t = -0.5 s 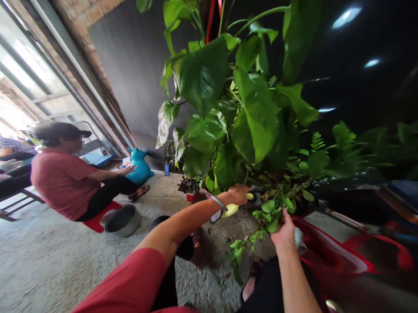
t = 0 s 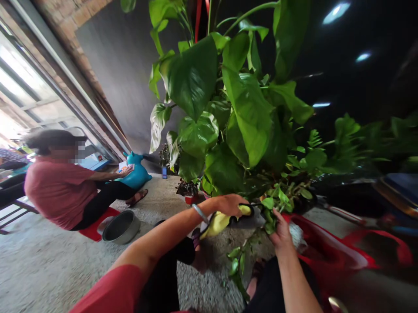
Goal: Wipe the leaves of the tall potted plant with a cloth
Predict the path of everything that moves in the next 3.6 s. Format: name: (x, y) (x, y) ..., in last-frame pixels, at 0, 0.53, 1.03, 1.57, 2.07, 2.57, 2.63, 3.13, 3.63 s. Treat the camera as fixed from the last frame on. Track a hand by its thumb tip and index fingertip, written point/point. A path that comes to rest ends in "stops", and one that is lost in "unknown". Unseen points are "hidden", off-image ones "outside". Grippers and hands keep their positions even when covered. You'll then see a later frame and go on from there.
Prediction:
gray and yellow cloth: (229, 220) (217, 232) (225, 222) (235, 210) (219, 210) (233, 237) (226, 235) (218, 244) (248, 206)
left hand: (240, 215)/(249, 208) (221, 225)/(236, 228) unknown
right hand: (270, 209)/(270, 208) (278, 209)/(272, 207) (283, 207)/(273, 203) (283, 206)/(273, 201) (271, 204)/(266, 201) (265, 207)/(265, 205) (265, 208)/(266, 206) (273, 206)/(270, 203) unknown

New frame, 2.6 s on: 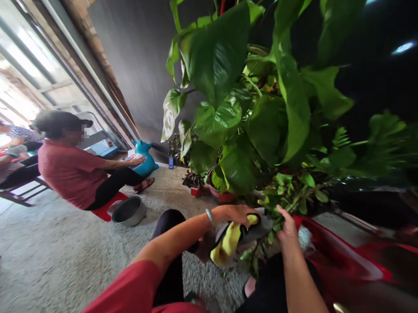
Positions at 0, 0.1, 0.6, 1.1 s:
gray and yellow cloth: (240, 233) (234, 231) (227, 239) (268, 206)
left hand: (246, 226)/(261, 216) (246, 223)/(264, 215) (228, 229)/(252, 233) (235, 203)/(266, 201)
right hand: (276, 206)/(276, 204) (276, 207)/(277, 205) (284, 206)/(281, 203) unknown

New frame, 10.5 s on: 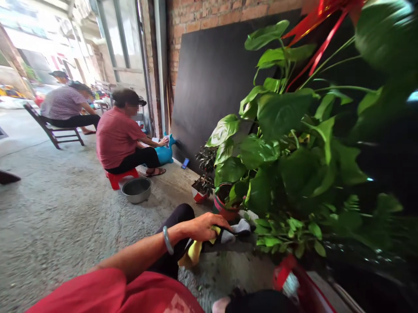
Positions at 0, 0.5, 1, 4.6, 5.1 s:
gray and yellow cloth: (214, 237) (210, 235) (240, 216) (296, 252) (272, 236)
left hand: (213, 236)/(236, 236) (209, 237)/(230, 235) (231, 221)/(237, 204) (244, 218)/(252, 199) (247, 220)/(255, 202)

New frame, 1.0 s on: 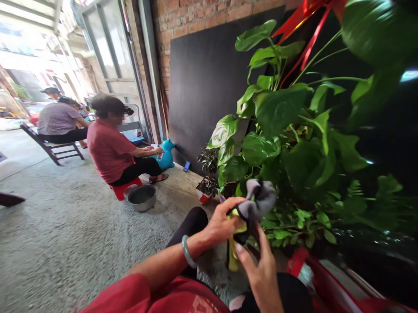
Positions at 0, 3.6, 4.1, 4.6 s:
gray and yellow cloth: (248, 213) (305, 242) (281, 229) (273, 228)
left hand: (241, 219)/(244, 202) (252, 214)/(257, 196) (254, 217)/(260, 198) unknown
right hand: (244, 244)/(255, 223) (309, 222)/(319, 230) (279, 218)/(286, 222) unknown

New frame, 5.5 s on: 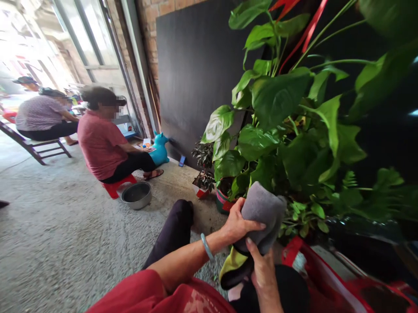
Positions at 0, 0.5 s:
gray and yellow cloth: (256, 224) (243, 187)
left hand: (269, 228)/(254, 207) (225, 170)/(222, 173)
right hand: (247, 237)/(254, 227) (242, 189)/(249, 185)

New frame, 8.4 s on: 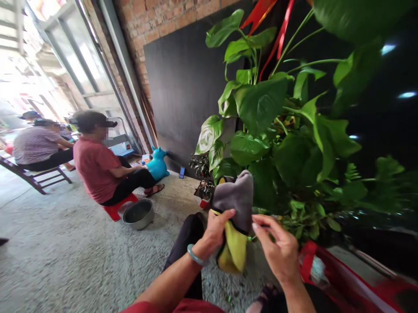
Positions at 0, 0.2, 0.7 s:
gray and yellow cloth: (234, 217) (212, 160) (218, 173)
left hand: (235, 208)/(229, 205) (217, 177)/(213, 174) (210, 182)/(209, 175)
right hand: (254, 223)/(253, 217) (273, 203)/(279, 203) (264, 206)/(270, 207)

